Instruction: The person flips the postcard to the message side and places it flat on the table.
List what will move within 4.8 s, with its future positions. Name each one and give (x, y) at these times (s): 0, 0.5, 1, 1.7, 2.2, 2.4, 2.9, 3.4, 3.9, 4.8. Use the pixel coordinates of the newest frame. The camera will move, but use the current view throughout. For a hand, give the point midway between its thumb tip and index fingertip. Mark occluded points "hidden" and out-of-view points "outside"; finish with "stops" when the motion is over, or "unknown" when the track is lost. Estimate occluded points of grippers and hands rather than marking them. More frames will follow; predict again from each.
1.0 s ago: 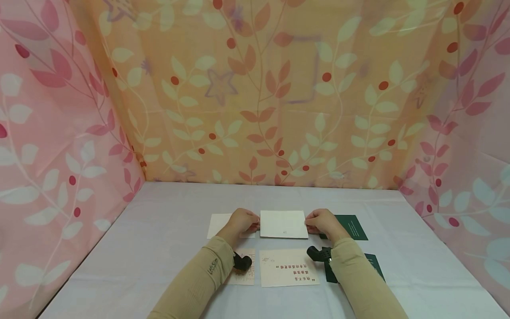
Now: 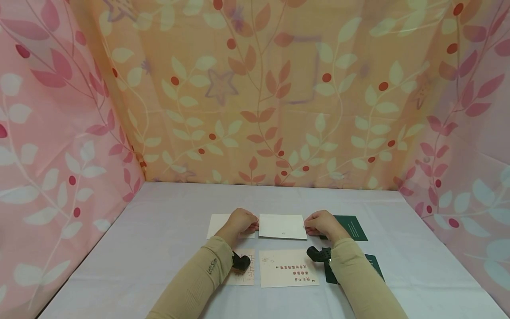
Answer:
left hand: (257, 222) (256, 221) (258, 219) (269, 217) (282, 215) (288, 216) (301, 219) (308, 221) (310, 224) (312, 226)
right hand: (304, 226) (304, 226) (307, 222) (320, 217) (331, 216) (334, 216) (346, 218) (353, 220) (358, 223) (360, 226)

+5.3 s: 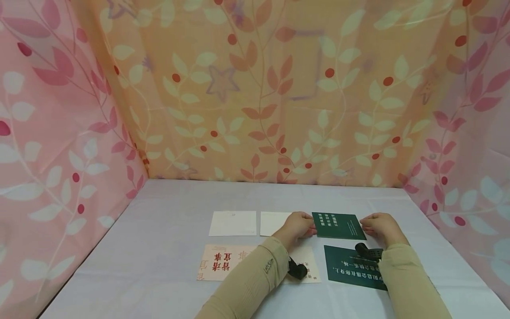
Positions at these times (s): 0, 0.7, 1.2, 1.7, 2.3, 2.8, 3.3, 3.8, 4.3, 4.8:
green postcard with three short text lines and a white back: (339, 225) (337, 225) (336, 225) (337, 225) (334, 222) stops

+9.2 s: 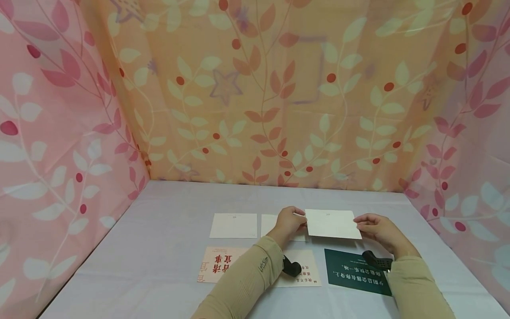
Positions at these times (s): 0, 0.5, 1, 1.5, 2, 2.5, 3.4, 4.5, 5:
left hand: (306, 218) (309, 221) (311, 224) (312, 225) (311, 225) (311, 225) (312, 225) (314, 229) (317, 237)
right hand: (355, 224) (357, 224) (360, 223) (360, 227) (357, 229) (358, 229) (360, 229) (375, 232) (382, 241)

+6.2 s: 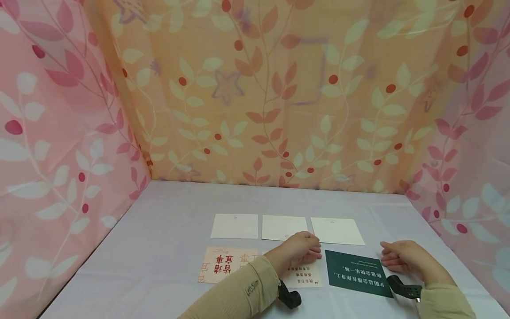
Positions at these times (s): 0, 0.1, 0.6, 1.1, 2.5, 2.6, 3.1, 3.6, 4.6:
green postcard with two long text lines and a white back: (357, 273) (357, 273) (357, 273) (357, 273) (357, 270) (357, 270) (357, 270) (356, 266) (354, 258)
left hand: (320, 244) (320, 244) (322, 245) (320, 244) (330, 249) (331, 250) (332, 253) (330, 249) (328, 243)

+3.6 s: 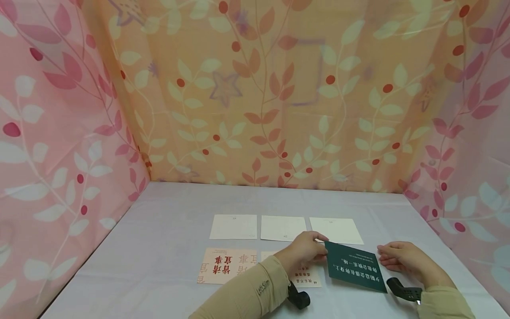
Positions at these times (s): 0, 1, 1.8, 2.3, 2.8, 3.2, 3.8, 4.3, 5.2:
green postcard with two long text lines and a white back: (355, 266) (353, 258) (353, 250) (354, 247) (354, 246) (354, 245) (353, 243) (353, 243) (353, 247)

